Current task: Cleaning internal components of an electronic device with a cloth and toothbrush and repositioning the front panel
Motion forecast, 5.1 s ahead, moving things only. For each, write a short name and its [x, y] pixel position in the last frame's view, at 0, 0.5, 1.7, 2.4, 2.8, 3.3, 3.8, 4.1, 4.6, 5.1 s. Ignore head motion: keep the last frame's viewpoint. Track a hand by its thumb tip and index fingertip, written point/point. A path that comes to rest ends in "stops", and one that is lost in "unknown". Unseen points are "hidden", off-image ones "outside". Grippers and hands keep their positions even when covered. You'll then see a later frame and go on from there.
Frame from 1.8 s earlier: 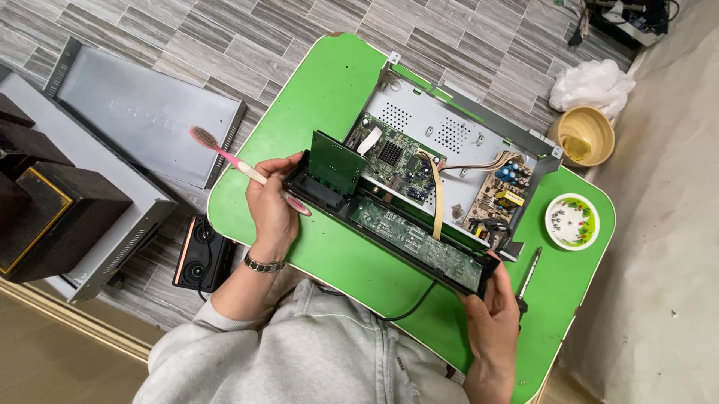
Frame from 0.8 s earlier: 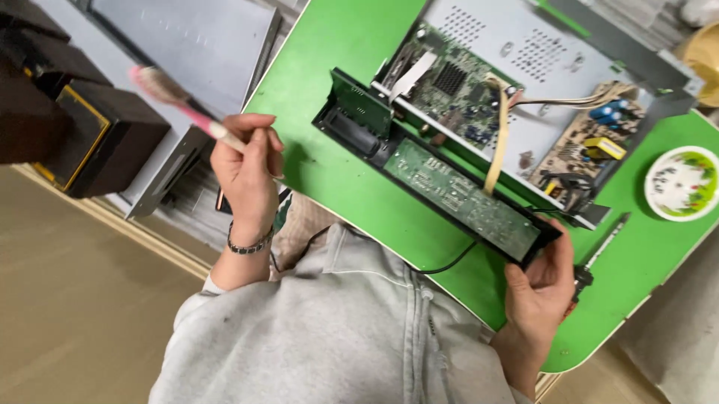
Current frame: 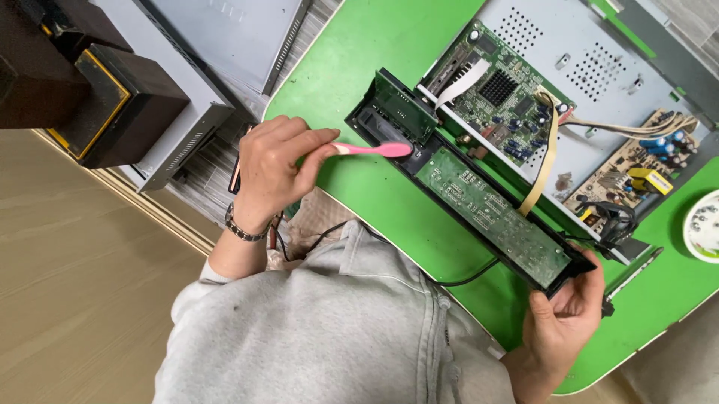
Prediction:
pink and white toothbrush: [335, 148] [302, 103] [280, 82] [279, 74] [283, 73] stops
dark front panel with green circuit boards: [466, 193] [462, 185] [467, 177] [454, 186] [456, 188] [456, 190] [454, 187] stops
left hand: [337, 143]/[336, 136] [319, 101]/[306, 100] [281, 82]/[282, 83] [275, 74]/[278, 79] stops
right hand: [539, 296]/[586, 253] [524, 283]/[573, 246] [524, 273]/[572, 236] [527, 287]/[569, 248] [525, 286]/[571, 249] [531, 291]/[576, 252] [529, 291]/[574, 249] stops

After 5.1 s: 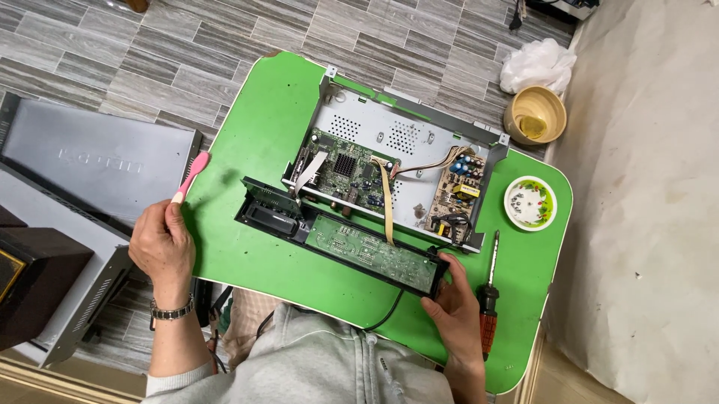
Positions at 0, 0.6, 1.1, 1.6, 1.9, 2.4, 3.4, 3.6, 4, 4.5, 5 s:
pink and white toothbrush: [176, 199] [178, 198] [178, 199] [178, 199] [178, 202] [181, 212] [233, 226] [164, 220] [142, 215] [179, 234] [145, 231]
left hand: [172, 203]/[174, 209] [173, 203]/[175, 208] [172, 203]/[175, 208] [173, 204]/[175, 209] [174, 204]/[177, 209] [178, 214]/[178, 216] [243, 226]/[222, 238] [178, 217]/[162, 232] [163, 216]/[145, 230] [187, 225]/[161, 248] [182, 212]/[148, 238]

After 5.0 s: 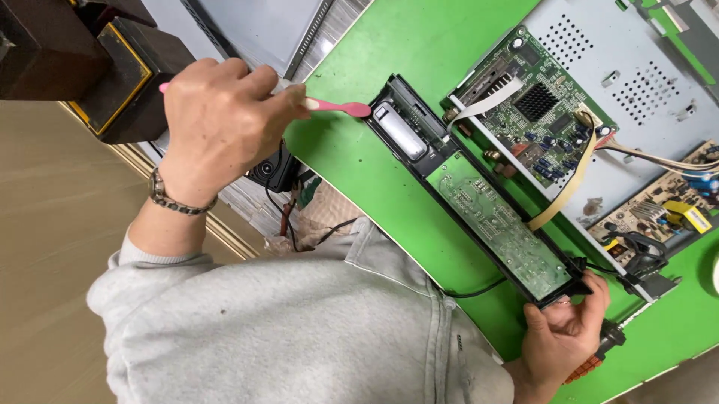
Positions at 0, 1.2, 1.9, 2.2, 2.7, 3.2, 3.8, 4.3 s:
pink and white toothbrush: [275, 99] [306, 128] [319, 148] [277, 118] [320, 139] [307, 103] [291, 86] [254, 39]
dark front panel with green circuit boards: [474, 195] [477, 199] [493, 199] [489, 197] [478, 193] [477, 192] [473, 189] [472, 193]
left hand: [320, 90]/[276, 109] [340, 125]/[314, 122] [348, 151]/[317, 145] [303, 127]/[286, 122] [327, 137]/[323, 124] [324, 112]/[315, 118] [336, 94]/[314, 81] [308, 50]/[290, 44]
right hand: [534, 299]/[584, 279] [534, 300]/[587, 284] [546, 307]/[600, 280] [540, 312]/[601, 287] [530, 298]/[584, 281] stops

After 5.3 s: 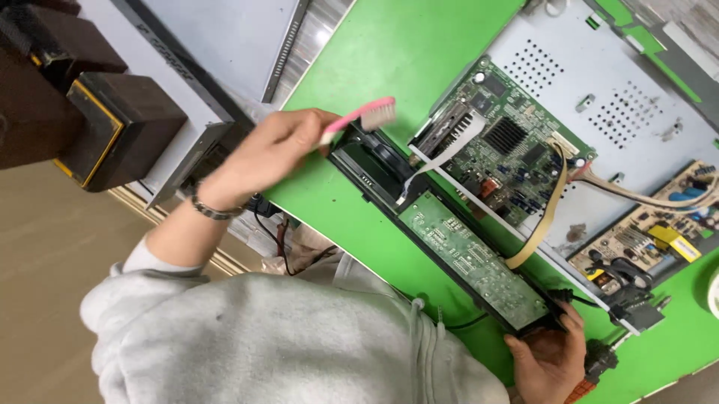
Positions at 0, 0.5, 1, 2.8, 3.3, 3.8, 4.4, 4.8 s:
pink and white toothbrush: [318, 140] [326, 141] [356, 83] hidden hidden [309, 226] [306, 168] [331, 176]
dark front panel with green circuit boards: [445, 233] [466, 254] [501, 231] [602, 86] [575, 164] [586, 173] [592, 156] [591, 139]
left hand: [315, 120]/[340, 136] [333, 156]/[337, 158] [390, 102]/[403, 68] unknown
right hand: [512, 337]/[567, 319] [541, 373]/[591, 332] [591, 384]/[618, 321] outside [537, 142]/[543, 61] [513, 193]/[577, 99] [548, 163]/[589, 88] [566, 134]/[589, 86]

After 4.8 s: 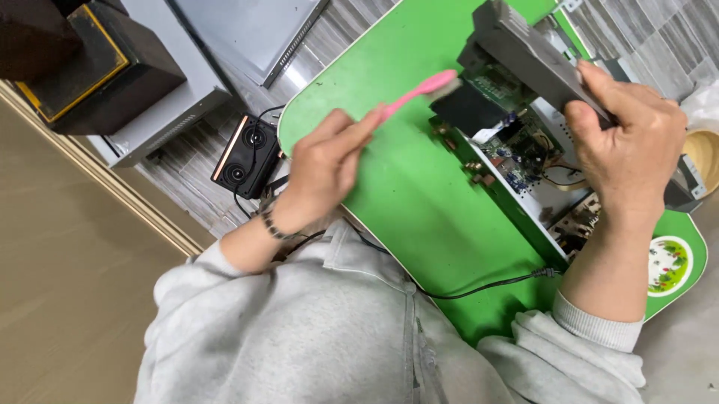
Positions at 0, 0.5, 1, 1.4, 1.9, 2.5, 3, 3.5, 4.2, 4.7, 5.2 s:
pink and white toothbrush: [376, 117] [382, 139] [405, 131] [381, 77] [415, 105] [439, 87] [386, 91] [365, 94] [437, 114] [400, 131] [449, 131]
dark front panel with green circuit boards: [584, 107] [580, 102] [590, 103] [597, 104] [598, 106] [593, 109] [600, 113] [599, 114] [606, 108] [620, 96] [612, 104]
left hand: [367, 137]/[378, 110] [365, 131]/[397, 125] [398, 135]/[419, 124] [392, 71]/[411, 64] [414, 114]/[433, 99] [443, 90]/[457, 72] [386, 92]/[399, 78] [360, 97]/[374, 82] [410, 111]/[448, 106] [355, 138]/[424, 120] [441, 129]/[472, 118]
right hand: [573, 96]/[581, 72] [571, 92]/[576, 72] [573, 99]/[582, 71] [576, 98]/[589, 72] [574, 89]/[585, 73] [574, 84]/[584, 69] [574, 85]/[586, 69] [573, 85]/[585, 70] [585, 82]/[596, 68] [608, 85]/[609, 60] [604, 77]/[600, 60]

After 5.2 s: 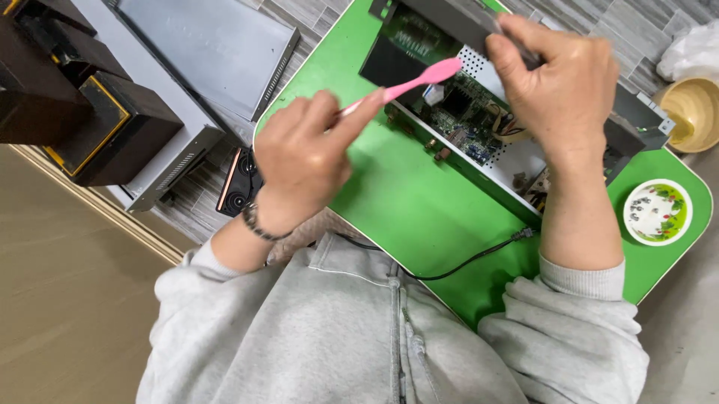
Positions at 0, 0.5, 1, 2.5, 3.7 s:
pink and white toothbrush: [365, 102] [378, 89] [322, 90] [361, 98] [338, 163]
dark front panel with green circuit boards: [517, 54] [515, 64] [526, 67] [529, 57] [525, 59]
left hand: [359, 102]/[380, 87] [375, 80]/[405, 70] [309, 85]/[334, 75] [346, 102]/[367, 85] [310, 164]/[344, 158]
right hand: [494, 30]/[499, 20] [493, 43]/[500, 26] [500, 41]/[501, 36] [522, 31]/[513, 30] [522, 26]/[516, 29]

